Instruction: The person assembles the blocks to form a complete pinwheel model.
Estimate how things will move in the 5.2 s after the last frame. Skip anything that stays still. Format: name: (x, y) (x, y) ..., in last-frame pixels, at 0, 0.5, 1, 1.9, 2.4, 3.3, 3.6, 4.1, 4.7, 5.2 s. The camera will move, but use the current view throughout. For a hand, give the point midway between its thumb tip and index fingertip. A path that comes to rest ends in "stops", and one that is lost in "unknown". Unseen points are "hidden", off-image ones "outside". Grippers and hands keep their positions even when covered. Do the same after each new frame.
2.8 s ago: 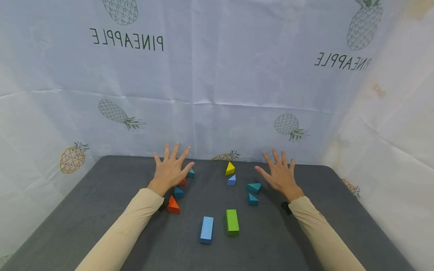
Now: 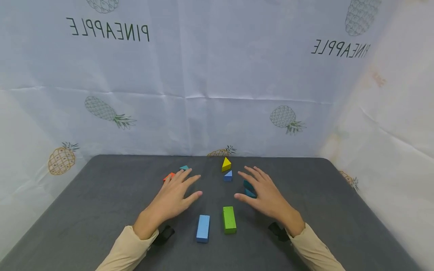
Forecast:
light blue rectangular block: (203, 228) (203, 228) (203, 228) (204, 229) (207, 231) (216, 237) (217, 238) stops
green rectangular block: (229, 220) (229, 220) (229, 220) (229, 219) (228, 217) (223, 214) (224, 214) (221, 213) stops
left hand: (199, 187) (204, 199) (206, 219) (203, 235) (205, 238) (212, 244) (212, 244) (212, 244) (214, 241) (219, 233)
right hand: (237, 185) (230, 198) (226, 210) (227, 219) (227, 220) (223, 215) (223, 214) (220, 214) (219, 214) (224, 209)

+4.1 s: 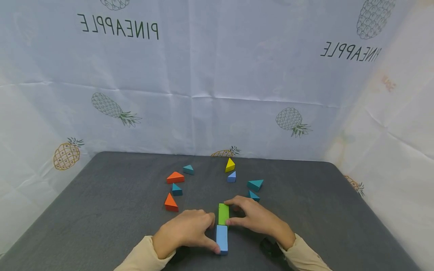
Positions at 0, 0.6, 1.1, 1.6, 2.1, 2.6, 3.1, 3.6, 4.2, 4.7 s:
small teal-blue triangular block: (254, 196) (254, 196) (254, 196) (254, 196) (254, 196) (251, 196) (243, 198) (240, 198) (235, 198) (230, 198)
left hand: (214, 246) (217, 242) (222, 235) stops
right hand: (223, 215) (223, 216) (227, 211) (245, 197) (249, 198) (249, 199) (243, 199) (241, 200) (236, 201) (232, 200)

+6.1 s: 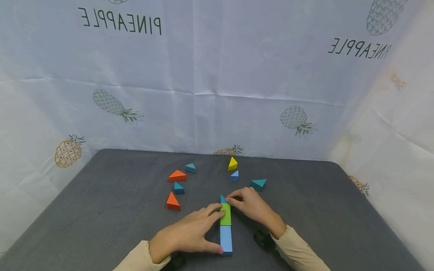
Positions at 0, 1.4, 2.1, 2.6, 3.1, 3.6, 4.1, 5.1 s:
large teal triangular block: (259, 184) hidden (259, 183) (259, 183) (256, 184) (253, 185) (248, 187) (241, 192)
right hand: (226, 202) (242, 187) (255, 184) (257, 186) (255, 186) (252, 187) (247, 189) (239, 195)

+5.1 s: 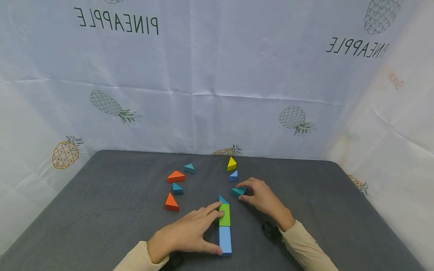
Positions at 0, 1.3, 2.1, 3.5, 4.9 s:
large teal triangular block: (239, 192) (229, 196) stops
right hand: (238, 196) (230, 197) (226, 199) (226, 200) (229, 195)

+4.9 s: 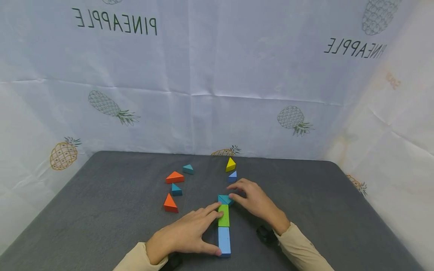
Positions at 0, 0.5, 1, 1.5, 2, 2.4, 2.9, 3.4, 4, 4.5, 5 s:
small periwinkle triangular block: (233, 177) (233, 177) (233, 177) (232, 177) (230, 180) (227, 183) (224, 187) (224, 189) (223, 191) stops
right hand: (228, 195) (232, 184) (232, 178) (232, 178) (230, 181) (227, 185) (224, 188) (224, 191) (224, 189) (223, 193) (222, 193)

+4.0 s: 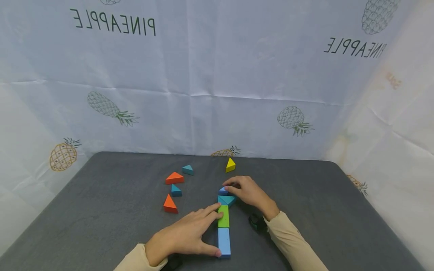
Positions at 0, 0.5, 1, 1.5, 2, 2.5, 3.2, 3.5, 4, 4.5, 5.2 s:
right hand: (224, 189) (222, 193) (222, 194) (222, 195) (222, 197) (224, 201) (224, 202) (224, 203) (224, 202) (226, 194) (229, 179)

